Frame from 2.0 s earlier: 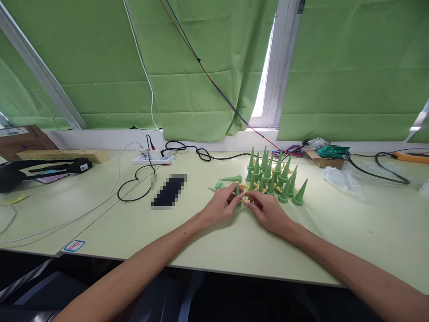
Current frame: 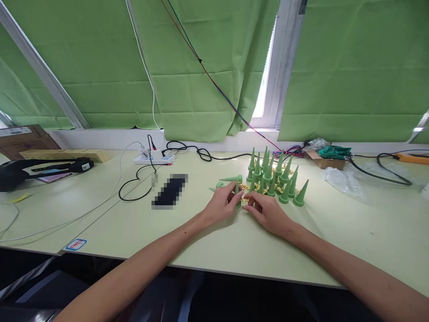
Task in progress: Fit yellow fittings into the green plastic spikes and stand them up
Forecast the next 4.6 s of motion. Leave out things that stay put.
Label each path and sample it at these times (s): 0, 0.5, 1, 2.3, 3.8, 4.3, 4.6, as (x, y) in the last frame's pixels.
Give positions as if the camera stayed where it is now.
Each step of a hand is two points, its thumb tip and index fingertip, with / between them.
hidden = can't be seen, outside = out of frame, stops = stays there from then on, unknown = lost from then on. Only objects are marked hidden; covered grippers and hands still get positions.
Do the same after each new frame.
green plastic spike: (237, 196) (239, 197) (241, 197) (242, 197) (246, 209) (246, 204) (247, 194)
small yellow fitting: (245, 203) (246, 203) (246, 200) hidden (250, 199) (251, 196) (253, 192)
left hand: (243, 193)/(238, 198) (244, 195)/(241, 200) (245, 198)/(244, 202) (247, 199)/(249, 197) (248, 195)/(247, 192) (244, 190)/(242, 189) (241, 184)/(236, 213)
right hand: (246, 205)/(244, 203) (246, 205)/(247, 207) (248, 202)/(250, 211) (250, 197)/(256, 209) (252, 195)/(259, 207) (253, 192)/(259, 206) (256, 191)/(257, 201)

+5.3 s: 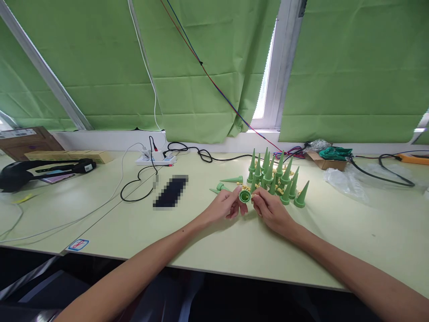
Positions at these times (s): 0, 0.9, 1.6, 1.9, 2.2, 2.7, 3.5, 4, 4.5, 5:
green plastic spike: (245, 196) (245, 196) (245, 200) (246, 197) (247, 196) (246, 201) (245, 205) (247, 202) (247, 197) (247, 196)
left hand: (241, 188)/(245, 215) (252, 205)/(252, 202) (252, 208)/(248, 210) (250, 202)/(248, 194) (249, 194)/(245, 190) (247, 193)/(243, 190) (250, 198)/(245, 189) (251, 202)/(247, 191) (249, 203)/(247, 190) (249, 195)/(241, 198)

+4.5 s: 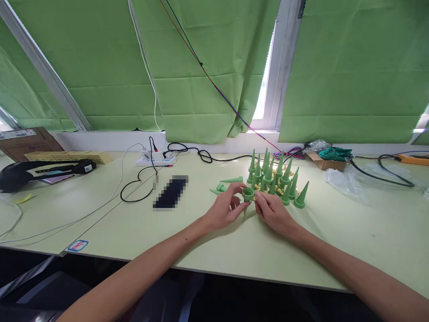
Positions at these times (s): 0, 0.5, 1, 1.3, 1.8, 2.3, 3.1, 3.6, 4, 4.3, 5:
green plastic spike: (247, 198) (247, 196) (243, 199) (243, 200) (244, 197) (246, 200) (247, 196) (246, 203) (246, 205) stops
left hand: (249, 203)/(247, 190) (249, 196)/(241, 199) (246, 187)/(245, 203) (246, 191)/(244, 201) (248, 198)/(249, 205) (253, 207)/(252, 207) (250, 196)/(247, 189) (248, 195)/(243, 196) (249, 199)/(246, 200) (252, 201)/(245, 203) (251, 208)/(245, 205)

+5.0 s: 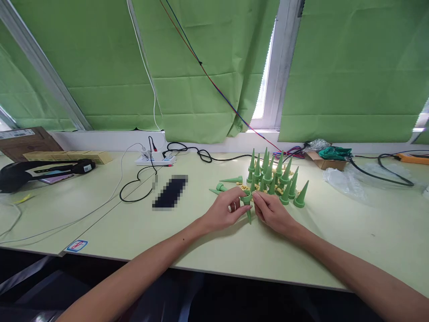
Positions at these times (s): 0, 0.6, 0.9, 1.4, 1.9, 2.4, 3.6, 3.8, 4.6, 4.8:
left hand: (251, 207)/(245, 204) (248, 210)/(249, 211) (248, 211)/(252, 201) (244, 187)/(240, 203) (247, 194)/(245, 204) (249, 200)/(249, 206) (250, 208)/(249, 210) (249, 206)/(253, 200) (249, 196)/(245, 194) (249, 198)/(244, 197)

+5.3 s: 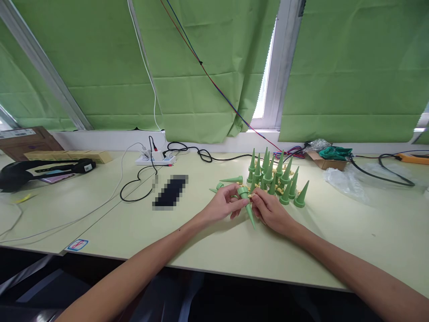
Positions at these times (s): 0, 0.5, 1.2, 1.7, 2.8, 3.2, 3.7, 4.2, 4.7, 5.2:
green plastic spike: (247, 205) (248, 206) (248, 201) (250, 201) (245, 200) (244, 198) (244, 196) (245, 196) stops
left hand: (251, 200)/(245, 200) (251, 203)/(245, 199) (249, 207)/(249, 206) (249, 210)/(252, 209) (249, 192)/(245, 205) (248, 194)/(240, 205) (248, 196)/(240, 206) (249, 200)/(244, 204) (248, 205)/(252, 204) (248, 202)/(252, 202)
right hand: (252, 194)/(258, 207) (253, 194)/(259, 207) (253, 192)/(262, 216) (253, 192)/(266, 220) (251, 195)/(257, 211) (250, 197)/(257, 211) (250, 197)/(258, 212) (251, 195)/(258, 214) (251, 194)/(258, 216) (251, 192)/(258, 211)

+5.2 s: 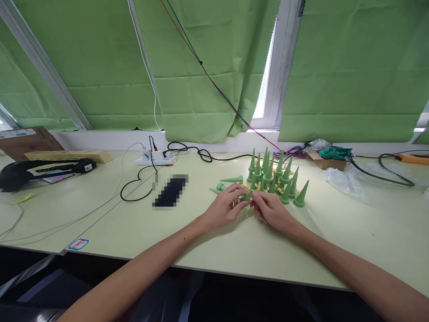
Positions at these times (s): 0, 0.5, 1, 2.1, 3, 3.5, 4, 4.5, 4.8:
green plastic spike: (247, 197) (248, 192) (247, 200) (247, 206) (247, 205) (248, 203) stops
left hand: (248, 201)/(252, 202) (246, 189)/(243, 190) (248, 192)/(244, 198) (249, 199)/(248, 197) (252, 203)/(245, 201) (251, 204)/(245, 204) (251, 207)/(250, 206) (252, 212)/(254, 203) (245, 192)/(244, 193)

